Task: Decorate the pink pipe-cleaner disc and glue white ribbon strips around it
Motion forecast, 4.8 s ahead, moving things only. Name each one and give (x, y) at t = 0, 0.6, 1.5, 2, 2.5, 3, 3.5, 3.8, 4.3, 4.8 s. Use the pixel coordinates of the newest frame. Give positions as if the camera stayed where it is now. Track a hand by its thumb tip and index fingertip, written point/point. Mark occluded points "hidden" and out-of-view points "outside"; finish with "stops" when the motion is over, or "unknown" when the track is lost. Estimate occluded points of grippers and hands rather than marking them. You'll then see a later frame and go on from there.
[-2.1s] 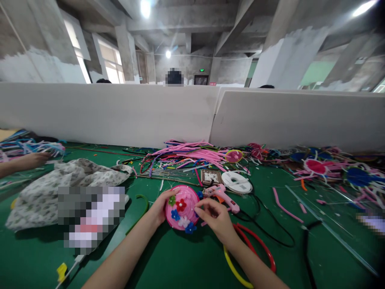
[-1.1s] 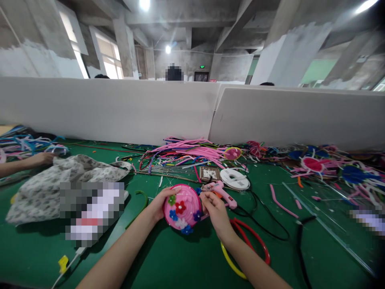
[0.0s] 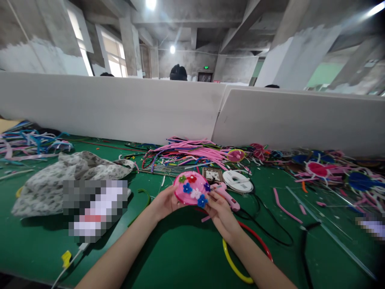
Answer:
pink pipe-cleaner disc with flowers: (191, 189) (194, 187) (197, 183) (200, 179) (194, 184) (194, 185) (194, 185) (195, 184) (221, 174) (202, 179)
left hand: (181, 185)/(186, 185) (192, 201)/(192, 198) (191, 200)/(191, 191) (186, 187)/(187, 187) (174, 179)/(178, 183) (178, 180)/(179, 183) (179, 181)/(180, 184) (177, 178)/(179, 185) (179, 182)/(174, 172) (189, 194)/(188, 180)
right hand: (206, 196)/(207, 193) (208, 195)/(209, 192) (206, 195)/(208, 189) (206, 195)/(208, 189) (203, 196)/(203, 191) (204, 194)/(202, 190) (204, 195)/(202, 190) (206, 194)/(204, 188) (232, 183)/(234, 181) (213, 190)/(212, 185)

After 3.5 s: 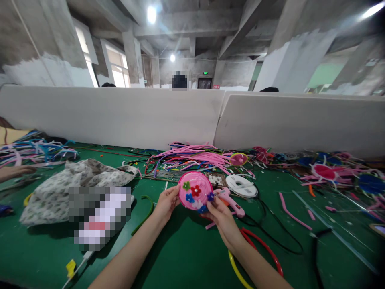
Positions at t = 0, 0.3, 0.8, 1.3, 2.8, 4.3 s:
pink pipe-cleaner disc with flowers: (196, 191) (197, 190) (223, 179) (204, 185) (191, 206) (199, 205)
left hand: (182, 187)/(183, 190) (179, 184)/(182, 191) (181, 188)/(176, 177) (191, 201)/(190, 186) (182, 191)/(184, 190) (199, 213)/(195, 198)
right hand: (207, 201)/(204, 196) (209, 200)/(206, 193) (235, 188)/(237, 186) (216, 196)/(214, 191) (205, 211)/(203, 210) (204, 208)/(205, 193)

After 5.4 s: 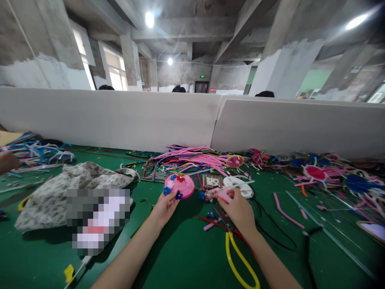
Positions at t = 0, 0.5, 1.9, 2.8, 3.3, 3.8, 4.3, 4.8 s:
pink hot glue gun: (221, 194) (219, 189) (216, 189) (214, 200) (207, 201) stops
left hand: (178, 190)/(174, 187) (177, 190)/(173, 189) (174, 187)/(174, 184) (169, 186)/(171, 182) (175, 187)/(177, 187) stops
right hand: (221, 198)/(229, 195) (216, 197)/(228, 197) (219, 200)/(224, 204) (215, 201)/(220, 206) (216, 181)/(219, 185) (215, 183)/(218, 182) (217, 176)/(219, 176) (207, 187)/(208, 188)

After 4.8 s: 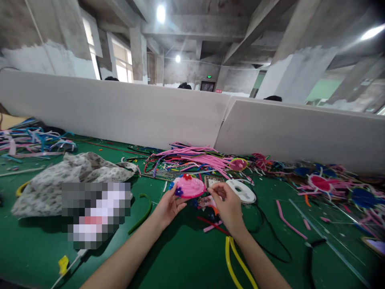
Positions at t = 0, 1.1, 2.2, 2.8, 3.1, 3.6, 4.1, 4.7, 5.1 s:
pink pipe-cleaner disc with flowers: (188, 187) (191, 190) (192, 191) (192, 192) (191, 189) (194, 187) (188, 184) (186, 195) (182, 189)
left hand: (177, 186)/(182, 186) (182, 188)/(188, 190) (182, 187)/(187, 189) (185, 190)/(186, 193) (182, 187)/(184, 190) (183, 188)/(184, 190) (179, 187)/(182, 187) (174, 189)/(178, 186) (172, 187)/(176, 183)
right hand: (211, 188)/(212, 189) (208, 202)/(200, 198) (210, 209)/(204, 204) (210, 207)/(206, 202) (212, 206)/(211, 202) (197, 204)/(196, 200) (249, 185)/(249, 188) (236, 188)/(242, 188) (239, 195)/(238, 191)

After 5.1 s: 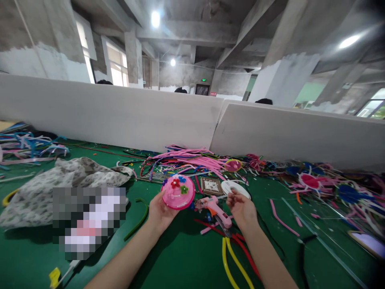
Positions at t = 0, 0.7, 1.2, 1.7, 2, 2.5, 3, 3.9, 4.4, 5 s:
pink hot glue gun: (215, 209) (211, 204) (215, 192) (213, 192) (214, 192) (212, 201) stops
left hand: (168, 190)/(172, 185) (178, 198)/(177, 185) (176, 197)/(176, 184) (175, 197)/(175, 183) (174, 197)/(174, 182) (171, 190)/(173, 186) (171, 191)/(172, 188) (171, 192)/(173, 189) (181, 201)/(179, 191) (186, 204)/(184, 193)
right hand: (233, 196)/(233, 192) (210, 210)/(216, 211) (214, 198)/(219, 203) (212, 198)/(218, 201) (212, 198)/(217, 201) (225, 188)/(221, 192) (210, 201)/(206, 185) (202, 203)/(199, 192) (211, 199)/(213, 196) (205, 202)/(204, 204)

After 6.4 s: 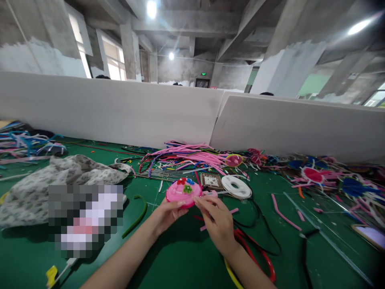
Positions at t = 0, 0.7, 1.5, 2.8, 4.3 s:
pink pipe-cleaner disc with flowers: (183, 193) (183, 191) (183, 192) (186, 196) (196, 194)
left hand: (185, 203)/(186, 192) (183, 202)/(184, 191) (185, 204)/(185, 191) (172, 188)/(179, 185) (177, 186)/(184, 192)
right hand: (203, 206)/(195, 196) (204, 208)/(201, 201) (188, 212)/(193, 204) (211, 194)/(218, 182) (210, 192)/(208, 185)

